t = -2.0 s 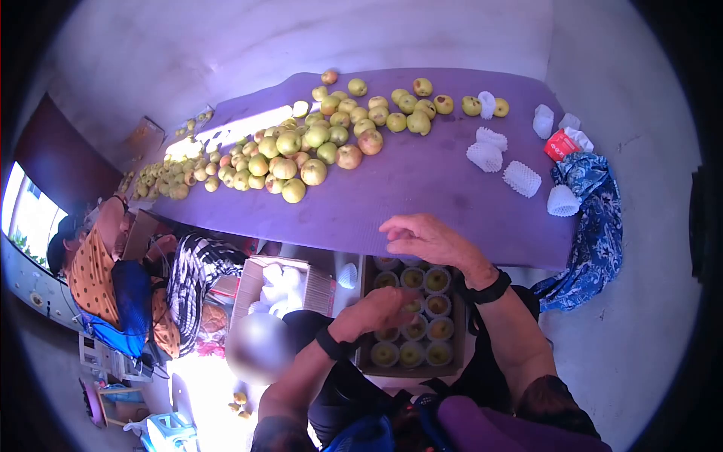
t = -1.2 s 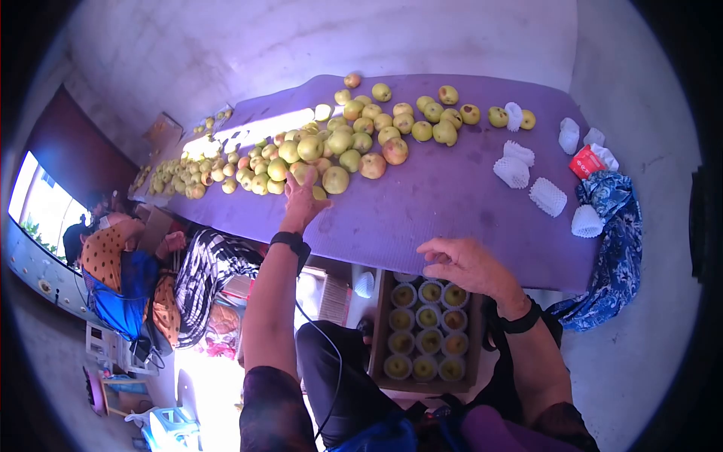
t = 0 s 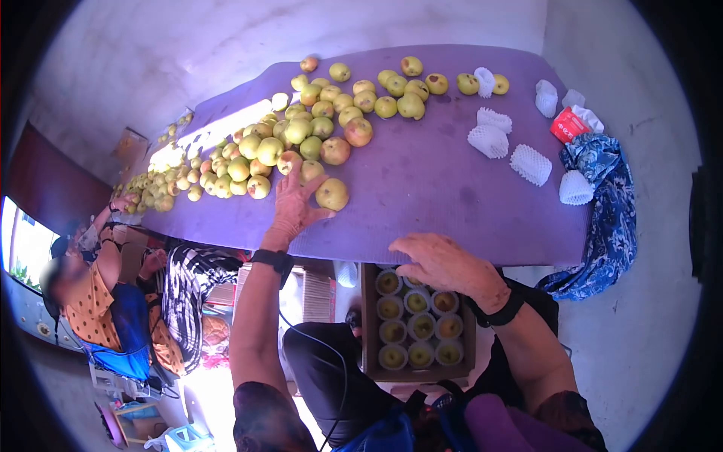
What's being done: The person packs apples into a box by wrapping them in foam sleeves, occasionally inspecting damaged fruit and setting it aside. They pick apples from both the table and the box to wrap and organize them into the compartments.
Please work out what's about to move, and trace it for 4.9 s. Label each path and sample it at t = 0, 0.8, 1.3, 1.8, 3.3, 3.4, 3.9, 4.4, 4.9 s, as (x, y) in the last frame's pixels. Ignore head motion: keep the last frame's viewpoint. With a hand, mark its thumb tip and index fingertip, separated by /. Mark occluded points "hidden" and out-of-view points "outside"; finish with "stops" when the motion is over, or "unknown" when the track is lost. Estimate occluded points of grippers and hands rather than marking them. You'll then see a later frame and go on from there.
yellow apple with red blush: (331, 194) (352, 190) (395, 223) (396, 222) (382, 231) (382, 231) (389, 223) (392, 222) (395, 193)
white foam sleeve: (488, 141) (488, 141) (488, 141) (483, 139) (349, 211) (342, 211) (347, 222) (350, 216) (363, 219)
left hand: (329, 217)/(324, 176) (352, 204)/(341, 184) (382, 218)/(391, 211) (406, 239)/(393, 202) (336, 213)/(324, 205) (330, 213)/(318, 206) (337, 219)/(325, 209) (340, 215)/(327, 207) (351, 213)/(340, 208)
right hand: (402, 270)/(397, 250) (406, 236)/(402, 215) (484, 165)/(483, 151) (483, 149)/(484, 128) (380, 208)/(365, 180) (379, 208)/(363, 179) (396, 236)/(393, 194) (395, 239)/(397, 199) (411, 187)/(399, 173)

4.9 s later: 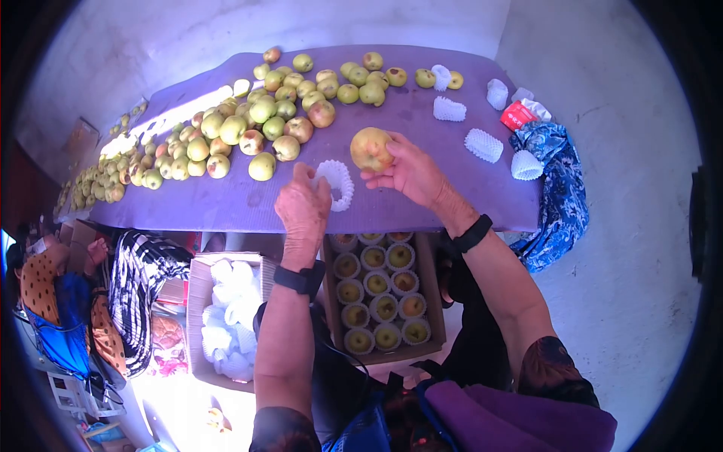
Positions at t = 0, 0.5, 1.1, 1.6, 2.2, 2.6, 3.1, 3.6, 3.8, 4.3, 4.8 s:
yellow apple with red blush: (372, 150) (349, 166) (360, 174) (360, 180) (352, 182) (345, 178) (338, 179) (339, 179) (351, 181) (354, 187) (361, 185)
white foam sleeve: (332, 185) (347, 195) (348, 187) (357, 183) (351, 182) (345, 180) (341, 179) (340, 179) (350, 181) (354, 188) (361, 183)
left hand: (321, 180)/(309, 176) (337, 179)/(322, 174) (335, 174)/(330, 175) (341, 170)/(340, 167) (342, 170)/(341, 163) (325, 165)/(334, 160) (320, 167)/(326, 158) (326, 171)/(321, 162) (333, 172)/(332, 167) (325, 177)/(329, 178) (346, 179)/(338, 167)
right hand: (385, 147)/(370, 140) (357, 171)/(349, 150) (367, 168)/(354, 168) (364, 180)/(362, 170) (368, 168)/(364, 151) (368, 167)/(360, 161) (368, 181)/(357, 160) (349, 193)/(354, 167) (347, 192)/(350, 167) (353, 193)/(352, 175) (362, 191)/(356, 166)

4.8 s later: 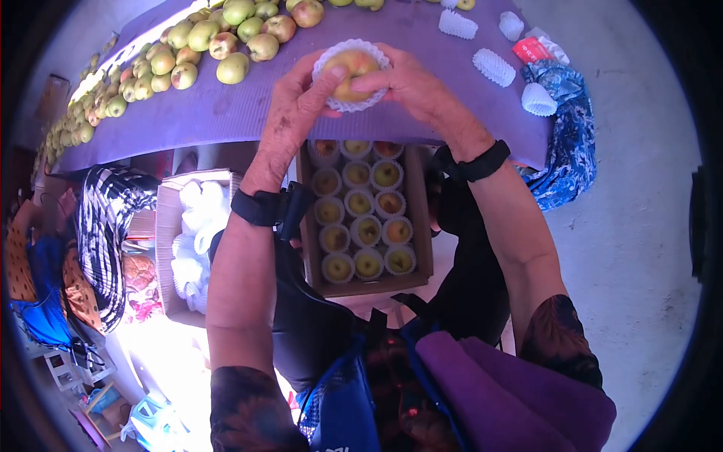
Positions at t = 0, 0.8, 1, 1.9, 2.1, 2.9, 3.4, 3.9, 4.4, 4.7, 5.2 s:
yellow apple with red blush: (351, 76) (400, 251) (398, 271) (321, 182) stops
white foam sleeve: (351, 76) (400, 251) (398, 271) (321, 182) stops
left hand: (333, 66)/(324, 56) (276, 88)/(284, 91) (273, 95)/(276, 96) (284, 98)/(278, 93) (297, 99)/(290, 92) (309, 104)/(302, 94) (315, 108)/(310, 97) (312, 111)/(306, 101) (304, 117)/(299, 106) (310, 121)/(307, 110) (312, 127)/(308, 116)
right hand: (353, 82)/(346, 58) (408, 257)/(406, 223) (403, 272)/(405, 248) (324, 181)/(325, 179) (322, 177)/(324, 176) (321, 176)/(329, 179) (323, 175)/(331, 176) (327, 179)/(338, 180) (330, 197)/(336, 192) (402, 129)/(407, 110) (478, 96)/(486, 79)

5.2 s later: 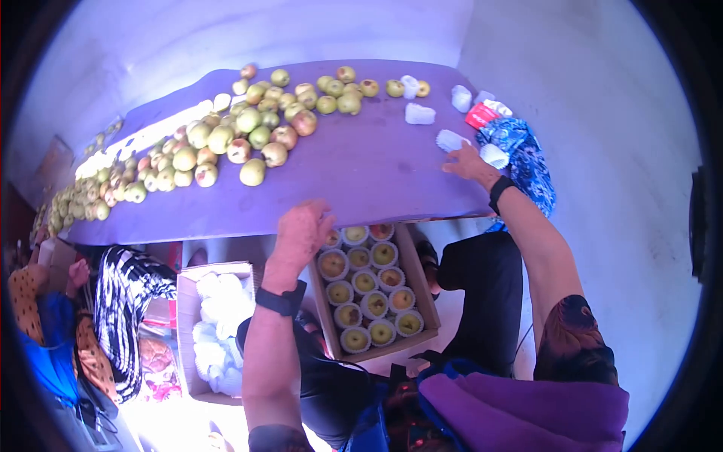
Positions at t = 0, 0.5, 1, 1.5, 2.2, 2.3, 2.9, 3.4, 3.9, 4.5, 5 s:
white foam sleeve: (452, 141) (441, 131) (351, 188) (327, 193) (323, 186) (322, 191) (336, 214) (328, 211) (323, 210) (331, 222) (334, 220)
left hand: (329, 218)/(325, 210) (332, 217)/(327, 207) (327, 200)/(314, 170) (318, 199)/(313, 186) (304, 182)/(295, 182) (299, 183)/(290, 181) (322, 205)/(314, 192) (312, 202)/(302, 197) (306, 200)/(298, 200) (318, 207)/(310, 203) (319, 214)/(314, 201)
right hand: (444, 171)/(448, 155) (446, 151)/(449, 141) (365, 174)/(365, 176) (336, 186)/(330, 176) (339, 181)/(333, 173) (338, 190)/(334, 182) (335, 203)/(331, 195) (332, 203)/(333, 194) (328, 201)/(331, 195) (331, 209)/(336, 202) (334, 207)/(339, 203)

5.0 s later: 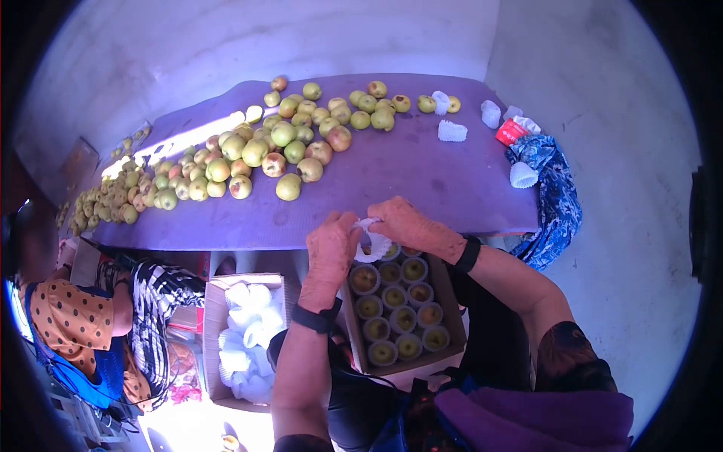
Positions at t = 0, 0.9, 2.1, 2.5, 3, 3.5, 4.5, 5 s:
white foam sleeve: (372, 240) (374, 240) (357, 231) (375, 226) (379, 224) (381, 224) (370, 205) (382, 209)
green apple: (360, 120) (360, 120) (360, 120) (360, 120) (359, 119) (369, 126) (398, 144) (376, 190)
left hand: (358, 234)/(353, 221) (364, 228)/(359, 222) (345, 220)/(337, 218) (363, 215)/(356, 212) (368, 213)/(359, 214) (366, 220)/(363, 214) (359, 197)/(351, 197) (361, 195)/(355, 193)
right hand: (373, 228)/(378, 223) (371, 227)/(375, 221) (368, 160)/(365, 156) (368, 130)/(361, 109) (366, 130)/(355, 112) (368, 120)/(362, 109) (405, 136)/(395, 139) (382, 203)/(376, 171)

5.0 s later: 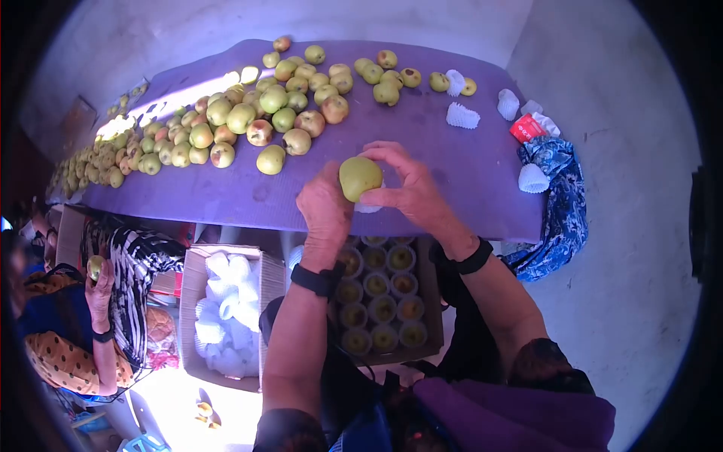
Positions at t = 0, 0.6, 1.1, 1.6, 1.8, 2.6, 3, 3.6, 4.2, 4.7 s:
white foam sleeve: (368, 198) (366, 184) (368, 185) (368, 178) (369, 175) (358, 185) (362, 186) (363, 197) (398, 174) (424, 278)
green apple: (360, 179) (372, 183) (369, 183) (367, 176) (369, 174) (358, 185) (363, 185) (365, 196) (397, 175) (422, 279)
left hand: (346, 178)/(340, 175) (352, 174)/(344, 176) (374, 184)/(357, 165) (360, 177)/(353, 163) (350, 171)/(351, 161) (338, 175)/(334, 175) (353, 175)/(346, 164) (361, 186)/(360, 180) (331, 171)/(328, 170) (315, 185)/(314, 181)
right hand: (365, 196)/(363, 156) (374, 201)/(378, 167) (369, 197)/(375, 149) (370, 188)/(367, 161) (371, 180)/(368, 161) (355, 191)/(356, 170) (357, 190)/(358, 169) (361, 205)/(364, 185) (397, 185)/(393, 166) (426, 284)/(418, 268)

